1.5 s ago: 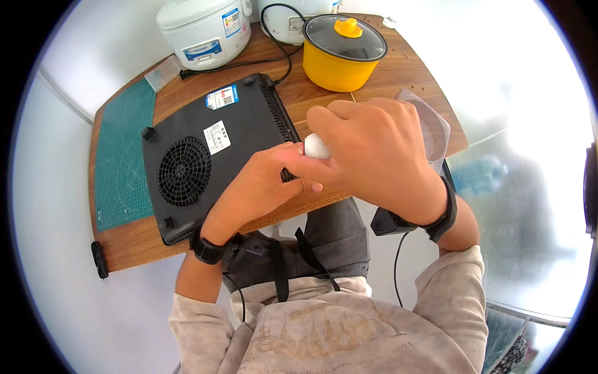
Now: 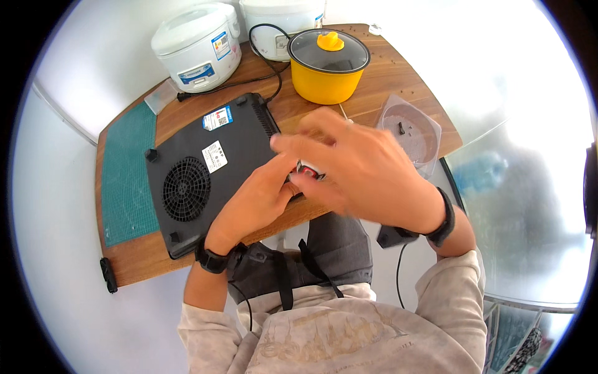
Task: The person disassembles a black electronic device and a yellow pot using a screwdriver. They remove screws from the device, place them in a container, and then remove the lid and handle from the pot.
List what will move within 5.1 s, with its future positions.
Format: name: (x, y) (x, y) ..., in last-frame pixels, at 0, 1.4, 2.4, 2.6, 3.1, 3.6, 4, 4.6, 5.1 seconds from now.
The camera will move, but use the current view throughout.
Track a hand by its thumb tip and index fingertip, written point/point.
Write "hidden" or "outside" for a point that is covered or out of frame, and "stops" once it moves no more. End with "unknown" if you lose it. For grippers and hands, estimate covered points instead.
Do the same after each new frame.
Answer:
black induction cooker: (220, 172) (220, 172) (220, 172) (220, 172) (220, 172) (223, 164) (222, 160) (217, 169) (213, 173)
red and white screwdriver: (307, 170) (302, 174) (305, 168) (309, 168) (353, 155) (445, 145) (376, 167) (311, 200) (311, 198)
left hand: (303, 188)/(304, 166) (288, 192)/(292, 177) (289, 185)/(294, 174) (289, 177)/(293, 166) (284, 175)/(279, 167) (277, 182)/(276, 177) (267, 208)/(267, 201) (213, 248)/(236, 249) (214, 236)/(227, 239)
right hand: (294, 181)/(301, 149) (288, 188)/(282, 155) (286, 193)/(292, 151) (286, 187)/(303, 148) (330, 155)/(355, 133) (443, 124)/(453, 120) (362, 168)/(359, 163) (306, 207)/(278, 168) (308, 205)/(274, 170)

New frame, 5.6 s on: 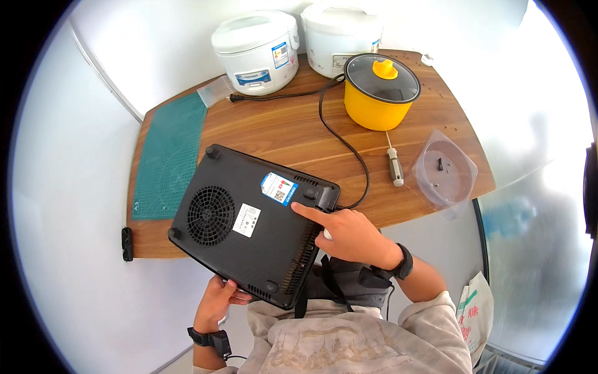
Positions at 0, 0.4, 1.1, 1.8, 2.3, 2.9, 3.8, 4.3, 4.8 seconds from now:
black induction cooker: (252, 224) (252, 210) (247, 182) (255, 181) stops
red and white screwdriver: (328, 234) (332, 242) (330, 261) (425, 256) (467, 250) (470, 240) (433, 268) (429, 271) (468, 257)
clear plastic container: (445, 173) (445, 173) (445, 173) (445, 173) (446, 185) (434, 206) (382, 242) (377, 250) (427, 221)
left hand: (232, 277)/(237, 277) (205, 249)/(206, 238) (195, 199)/(187, 183) (196, 206)/(191, 190) (192, 214)/(184, 195) (230, 241)/(229, 217) (398, 262)/(399, 258) (393, 266)/(392, 262) (372, 264)/(387, 261)
right hand: (327, 237)/(296, 202) (328, 244)/(300, 211) (320, 261)/(309, 249) (452, 216)/(458, 223) (464, 211)/(464, 206) (463, 233)/(472, 215) (423, 264)/(431, 238) (419, 270)/(426, 242) (460, 240)/(464, 224)

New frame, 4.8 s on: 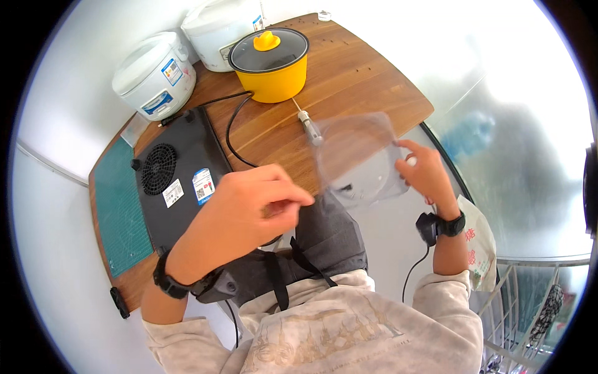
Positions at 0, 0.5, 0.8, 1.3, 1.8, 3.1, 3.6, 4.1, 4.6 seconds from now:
red and white screwdriver: (418, 176) (426, 155) (423, 155) (362, 208) (308, 218) (297, 227) (268, 210) (303, 178) (295, 189)
clear plastic container: (358, 159) (374, 112) (367, 107) (345, 111) stops
small silver screw: hidden (216, 238) (219, 235) (266, 253) (266, 247) (257, 244) (234, 235) (233, 210) (240, 221)
left hand: (289, 210)/(302, 201) (208, 234)/(211, 235) (210, 234)/(217, 231) (262, 254)/(268, 246) (258, 246)/(263, 236) (250, 245)/(254, 239) (233, 240)/(239, 227) (216, 206)/(210, 202) (231, 181)/(232, 176)
right hand: (399, 162)/(398, 147) (405, 120)/(403, 117) (397, 116)/(403, 111) (362, 206)/(374, 190) (333, 200)/(364, 179) (308, 254)/(335, 176) (293, 226)/(308, 149) (326, 185)/(362, 112) (315, 204)/(326, 138)

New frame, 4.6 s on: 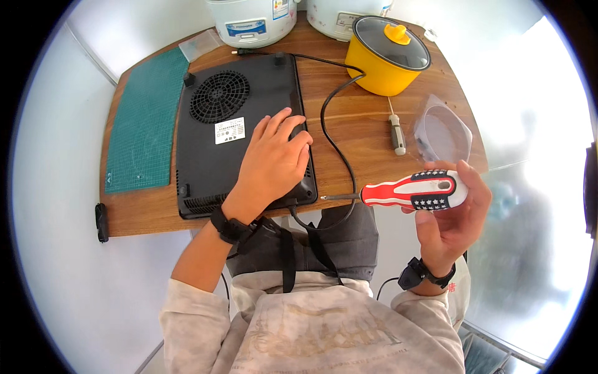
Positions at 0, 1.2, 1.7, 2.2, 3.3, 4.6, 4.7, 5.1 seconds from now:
red and white screwdriver: (402, 192) (315, 185) (297, 188) (299, 183) (301, 197) (307, 196) (315, 190) (311, 186)
right hand: (412, 213)/(456, 161) (348, 205)/(332, 161) (353, 194)/(318, 166) (321, 199)/(308, 156) (324, 211)/(303, 177) (335, 216)/(322, 177) (339, 203)/(326, 163) (316, 185)/(321, 147)

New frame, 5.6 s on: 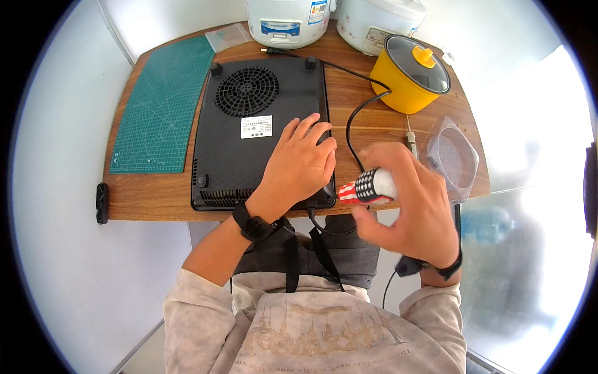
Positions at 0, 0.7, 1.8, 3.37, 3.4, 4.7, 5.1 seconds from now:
red and white screwdriver: (363, 190) (379, 198) (407, 173) (395, 161) stops
black power cord: (349, 125) (349, 125) (349, 125) (372, 109) (376, 105) (220, 105) (185, 84)
right hand: (342, 205)/(375, 173) (364, 205)/(395, 182) (407, 185)/(425, 183) (394, 80)/(391, 71) (397, 74)/(393, 62) (374, 64)/(382, 66) (348, 123)/(352, 119)

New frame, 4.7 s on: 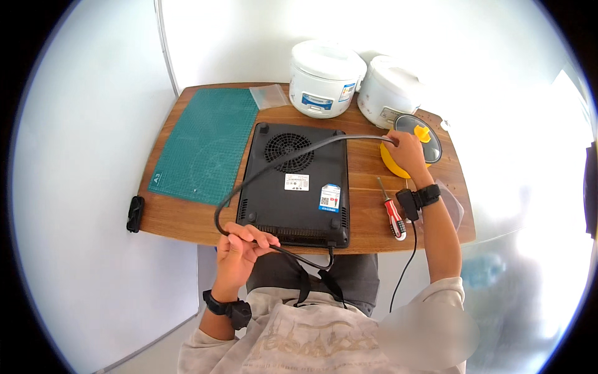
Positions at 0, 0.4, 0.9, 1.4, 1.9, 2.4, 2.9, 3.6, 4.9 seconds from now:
black induction cooker: (296, 182) (296, 182) (296, 184) (296, 201) (298, 203) (299, 204) (285, 187) (248, 162) (245, 157)
black power cord: (276, 163) (243, 137) (259, 148) (267, 165) (268, 168) (267, 164) (247, 165) (208, 148) (208, 142)
left hand: (230, 235)/(249, 239) (229, 196)/(241, 211) (246, 203)/(239, 196) (251, 223)/(234, 216) (249, 227)/(229, 235) (256, 227)/(251, 230) (244, 220)/(236, 221) (207, 188)/(204, 193) (198, 195)/(186, 190)
right hand: (383, 140)/(389, 140) (361, 185)/(364, 181) (345, 221)/(347, 213) (351, 245)/(358, 242) (345, 255)/(355, 257) (360, 242)/(356, 245) (348, 226)/(343, 223) (301, 174)/(300, 181) (282, 186)/(285, 163)

